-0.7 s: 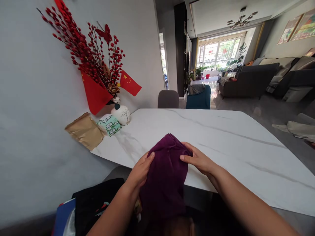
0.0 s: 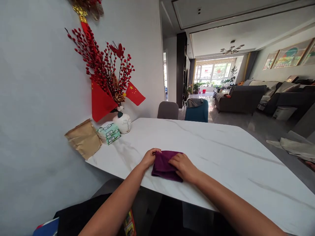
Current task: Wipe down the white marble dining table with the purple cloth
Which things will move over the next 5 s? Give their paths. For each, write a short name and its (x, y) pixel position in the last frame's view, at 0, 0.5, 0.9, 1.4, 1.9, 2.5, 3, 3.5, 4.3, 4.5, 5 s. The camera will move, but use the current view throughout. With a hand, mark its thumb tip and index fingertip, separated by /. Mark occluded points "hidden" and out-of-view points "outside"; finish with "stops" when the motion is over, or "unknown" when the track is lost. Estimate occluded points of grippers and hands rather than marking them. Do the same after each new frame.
purple cloth: (166, 165) (171, 165) (165, 161) (141, 148) (127, 140) (129, 139) (131, 134) (143, 134) (159, 138) (143, 137) (121, 140)
left hand: (160, 154)/(161, 154) (181, 173)/(178, 157) (173, 169)/(173, 154) (141, 150)/(145, 141) (129, 140)/(130, 134) (134, 141)/(131, 134) (138, 135)/(131, 132) (146, 136)/(143, 134) (162, 141)/(160, 135) (145, 139)/(143, 134) (125, 140)/(120, 137)
right hand: (176, 170)/(167, 164) (189, 158)/(186, 157) (202, 158)/(200, 158) (199, 161)/(198, 160) (195, 158)/(195, 160) (194, 158)/(193, 160) stops

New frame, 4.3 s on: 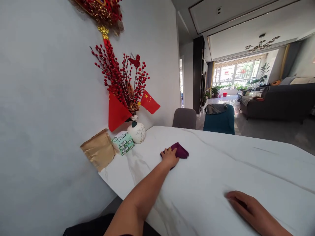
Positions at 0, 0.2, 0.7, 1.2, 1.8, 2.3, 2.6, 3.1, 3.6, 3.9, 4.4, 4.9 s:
purple cloth: (175, 153) (157, 150) (134, 151) (154, 156) (201, 194) (130, 163) (127, 164) (121, 166) (194, 227) outside (136, 180) (116, 168)
left hand: (179, 158)/(176, 149) (160, 152)/(157, 146) (138, 152)/(134, 148) (157, 161)/(153, 153) (199, 208)/(199, 186) (131, 168)/(131, 159) unknown
right hand: (230, 198)/(227, 199) (229, 200)/(225, 199) (228, 197)/(224, 197) (229, 198)/(225, 201) (238, 205)/(233, 206) (232, 202)/(228, 198) (231, 200)/(228, 197) (229, 198)/(225, 197) (232, 206)/(225, 207) (237, 205)/(231, 204) (231, 203)/(227, 201) (230, 198)/(225, 198)

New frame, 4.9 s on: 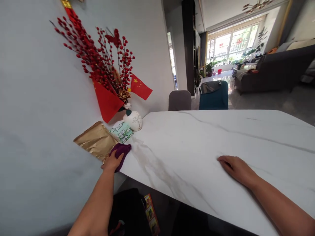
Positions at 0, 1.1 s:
purple cloth: (119, 155) (215, 191)
left hand: (123, 152)/(115, 151) (200, 194)/(196, 176)
right hand: (221, 161)/(217, 162) (228, 162)/(222, 155)

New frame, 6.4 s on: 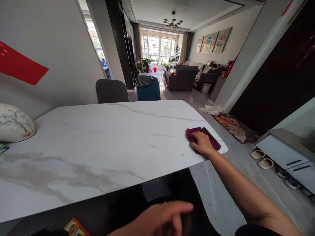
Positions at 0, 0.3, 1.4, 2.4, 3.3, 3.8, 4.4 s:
purple cloth: (203, 138) (202, 136) (199, 130) (164, 135) (177, 139) (171, 137) (201, 137)
left hand: (178, 230)/(185, 197) (170, 171)/(176, 159) (175, 146)/(177, 135) (150, 132)/(144, 138) (141, 128)/(139, 134) (140, 126)/(139, 133) (141, 127)/(141, 133)
right hand: (193, 142)/(191, 135) (192, 138)/(189, 132) (190, 131)/(188, 126) (153, 144)/(150, 141) (167, 144)/(165, 140) (162, 144)/(159, 143) (191, 139)/(187, 137)

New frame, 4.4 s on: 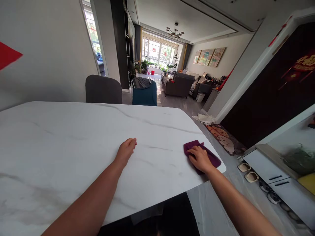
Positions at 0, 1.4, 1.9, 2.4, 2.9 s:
purple cloth: (202, 155) (197, 155) (154, 161) (213, 156) (164, 158)
right hand: (190, 156)/(186, 153) (184, 156)/(183, 156) (141, 175)/(143, 171) (200, 153)/(199, 153) (152, 172)/(152, 169)

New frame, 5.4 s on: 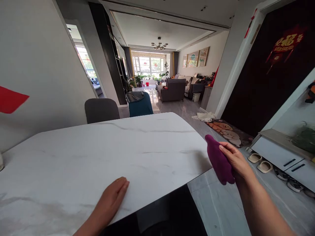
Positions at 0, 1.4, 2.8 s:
purple cloth: hidden (120, 160) (202, 149)
left hand: (129, 182)/(123, 194) (51, 223)/(54, 230) (62, 217)/(64, 210)

